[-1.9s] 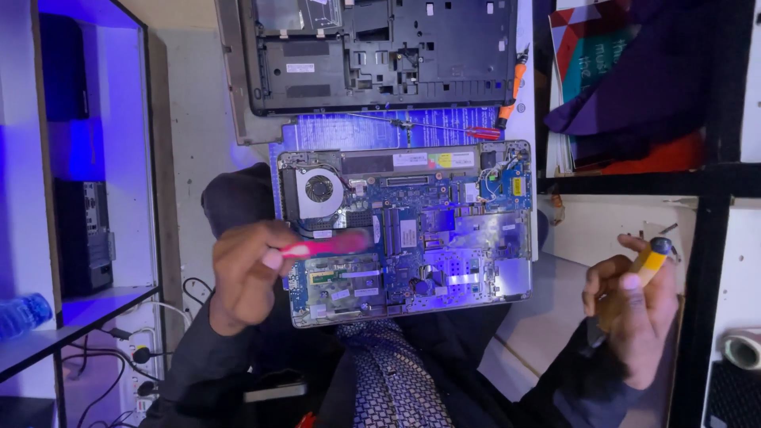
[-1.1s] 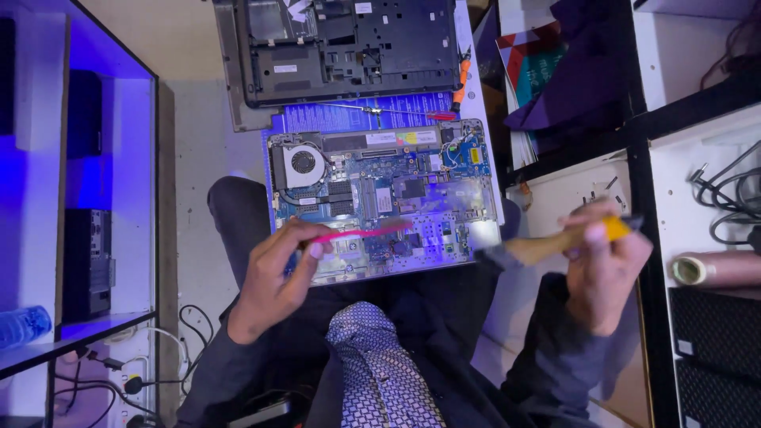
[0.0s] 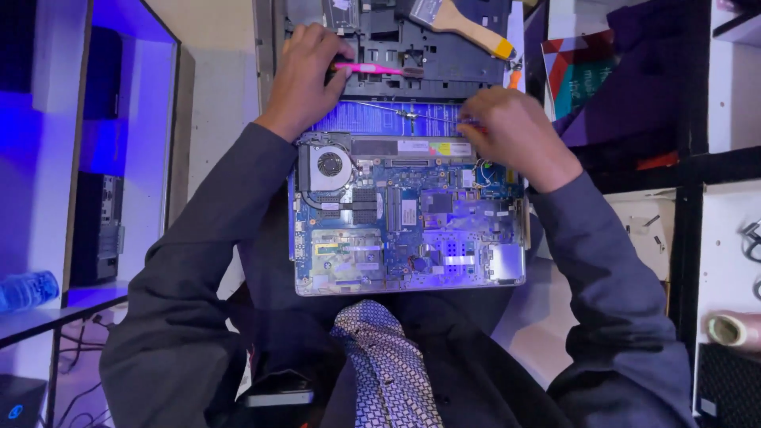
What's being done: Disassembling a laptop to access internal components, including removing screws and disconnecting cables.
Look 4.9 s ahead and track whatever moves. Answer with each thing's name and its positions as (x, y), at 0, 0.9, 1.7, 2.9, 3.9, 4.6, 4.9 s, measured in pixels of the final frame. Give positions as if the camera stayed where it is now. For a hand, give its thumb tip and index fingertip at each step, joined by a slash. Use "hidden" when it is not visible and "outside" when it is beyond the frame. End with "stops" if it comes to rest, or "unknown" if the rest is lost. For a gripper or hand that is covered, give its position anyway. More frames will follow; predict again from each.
long red-handled screwdriver: (426, 118) (604, 135) (580, 200) (555, 211) (573, 218) (412, 239) (420, 235)
left hand: (349, 68)/(350, 58) (307, 84)/(303, 66) (296, 241)/(288, 223) (293, 238)/(293, 220) (302, 243)/(295, 221) (403, 266)/(409, 254) (377, 267)/(381, 259)
right hand: (460, 127)/(467, 121) (608, 162)/(609, 166) (565, 225)/(569, 234) (544, 229)/(545, 240) (558, 238)/(541, 247) (424, 249)/(430, 240) (428, 249)/(431, 243)

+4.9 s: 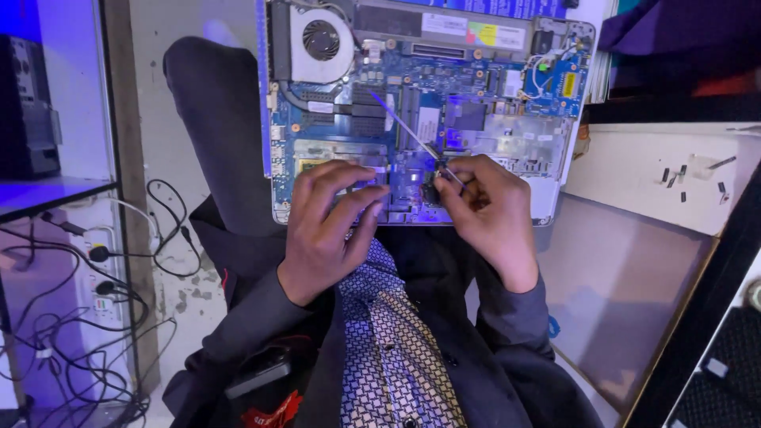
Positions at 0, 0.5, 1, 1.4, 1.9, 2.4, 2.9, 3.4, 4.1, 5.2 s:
long red-handled screwdriver: (438, 160) (421, 169) (400, 168) (399, 167) (398, 168) (401, 172) (398, 173) (404, 181) (412, 146) outside
left hand: (381, 201)/(387, 190) (367, 201)/(373, 189) (367, 202)/(376, 187) (367, 202)/(374, 188) (362, 204)/(370, 191) (364, 201)/(370, 189) (363, 198)/(369, 188) (358, 201)/(367, 190) (342, 207)/(354, 203) (374, 230)/(377, 205)
right hand: (445, 179)/(450, 171) (440, 185)/(439, 168) (428, 175)/(433, 164) (432, 175)/(440, 165) (437, 176)/(445, 169) (440, 179)/(444, 168) (437, 177)/(441, 174) (431, 192)/(445, 180) (442, 179)/(446, 185) outside

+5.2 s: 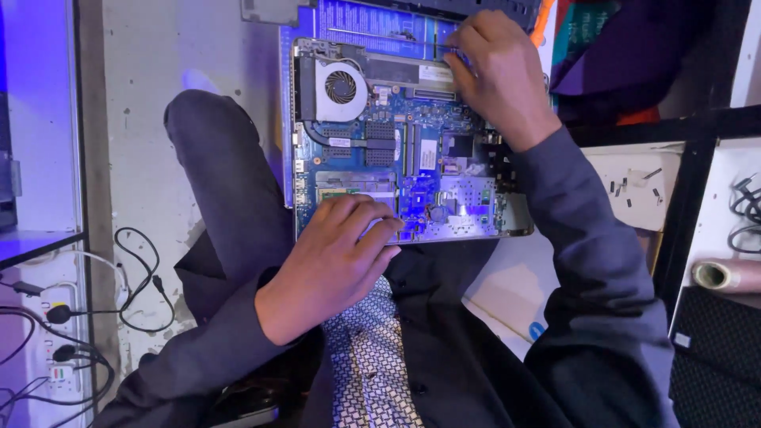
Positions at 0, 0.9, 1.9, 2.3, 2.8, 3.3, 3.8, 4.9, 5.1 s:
long red-handled screwdriver: (416, 39) (446, 57) stops
black coin-cell battery: (439, 214) (443, 201) (458, 208) (453, 210) (446, 213) (440, 216) stops
left hand: (397, 247)/(399, 225) (426, 218)/(420, 201) (427, 221)/(429, 200) (424, 228)/(421, 221) (421, 228)/(420, 225) (432, 223)/(438, 208) (422, 222)/(441, 210) (431, 227)/(436, 229) (433, 226)/(439, 228)
right hand: (450, 52)/(455, 45) (434, 201)/(435, 191) (449, 211)/(448, 204) (438, 223)/(441, 225) (431, 224)/(431, 224) (445, 224)/(450, 216) (442, 223)/(452, 215) (471, 227)/(472, 228) (473, 226)/(474, 228)

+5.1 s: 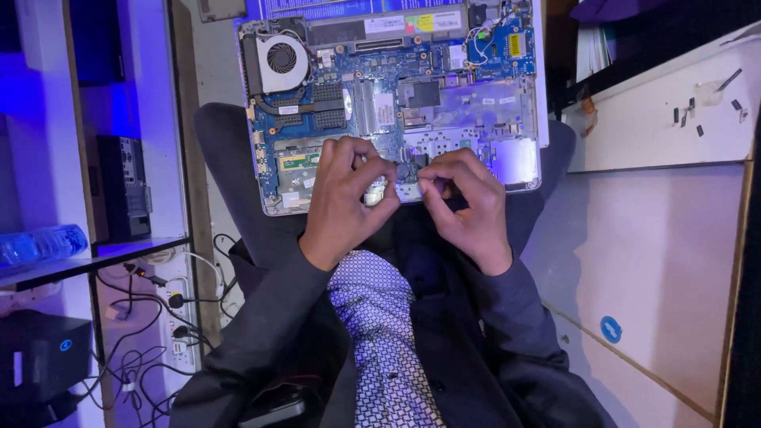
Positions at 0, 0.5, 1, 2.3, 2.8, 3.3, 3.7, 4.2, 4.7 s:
black smartphone: (271, 411) (271, 411) (271, 411) (271, 411) (317, 386) (323, 329) (369, 252) (365, 259) (365, 259)
left hand: (389, 185)/(389, 184) (389, 180)/(390, 184) (396, 185)/(393, 168) (383, 183)/(383, 178) (324, 210)/(321, 209) (274, 225)/(278, 226) (257, 246)/(281, 222) (273, 242)/(296, 231) (286, 243)/(295, 237)
right hand: (423, 177)/(423, 178) (413, 176)/(415, 180) (427, 177)/(424, 179) outside/(288, 396) outside (333, 316)/(288, 347) (384, 262)/(305, 266) (376, 261)/(299, 283) (375, 262)/(300, 287)

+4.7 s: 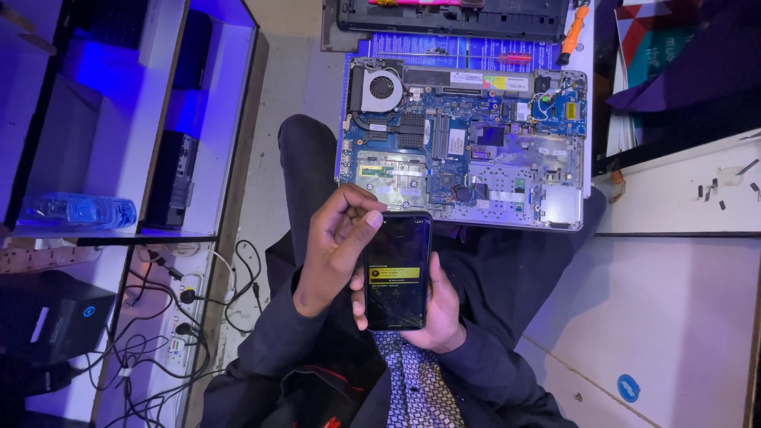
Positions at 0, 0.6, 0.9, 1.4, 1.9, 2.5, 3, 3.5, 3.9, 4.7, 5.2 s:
black smartphone: (397, 271) (401, 269) (407, 258) (401, 242) (393, 227) (392, 225) (390, 229) (390, 230) (391, 237) hidden hidden
left hand: (376, 213)/(381, 211) (389, 228)/(386, 203) (381, 232)/(393, 194) (364, 205)/(379, 177) (356, 188)/(367, 155) (352, 188)/(364, 155) (354, 192)/(364, 157) (354, 193)/(365, 161) (353, 201)/(364, 168) (307, 210)/(313, 201) (396, 170)/(398, 168)
right hand: (435, 253)/(364, 264) (432, 255)/(377, 254) (445, 242)/(379, 247) (399, 262)/(389, 230) (396, 260)/(385, 212) (411, 236)/(382, 196) (403, 279)/(383, 212) (402, 281)/(385, 217) (424, 230)/(374, 219) (355, 378)/(297, 370) (474, 215)/(453, 207)

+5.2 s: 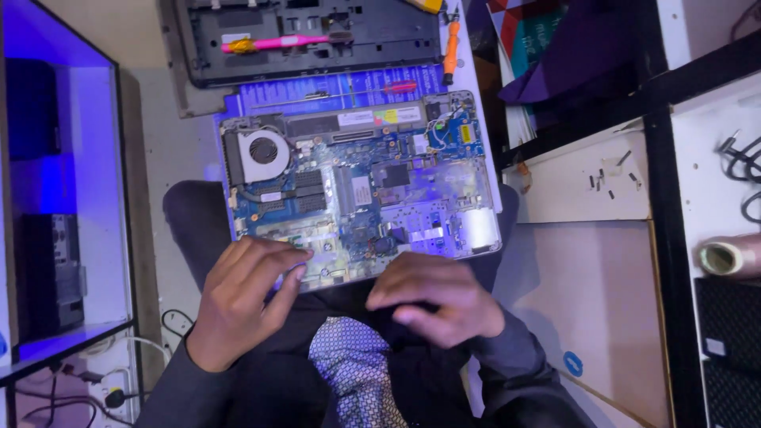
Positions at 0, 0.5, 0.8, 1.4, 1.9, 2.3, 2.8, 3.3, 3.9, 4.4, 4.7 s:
long red-handled screwdriver: (338, 94) (338, 94) (338, 94) (338, 94) (338, 94) (347, 99) (420, 93) (540, 85) (576, 93) (546, 118) (523, 48)
left hand: (302, 267)/(305, 260) (308, 212)/(313, 202) (305, 195)/(311, 189) (295, 188)/(301, 186) (296, 194)/(302, 188) (252, 206)/(261, 197) (251, 95)/(253, 82) (352, 125)/(359, 111) (399, 157)/(406, 135) (393, 162)/(409, 144) (417, 195)/(427, 147)
right hand: (394, 315)/(371, 304) (465, 137)/(463, 125) (452, 135)/(458, 132) (468, 103)/(472, 102) (452, 8)/outside (393, 97)/(400, 91) (446, 84)/(443, 85) (617, 96)/(667, 83) (720, 95)/(693, 88) (694, 100)/(608, 146) (586, 82)/outside

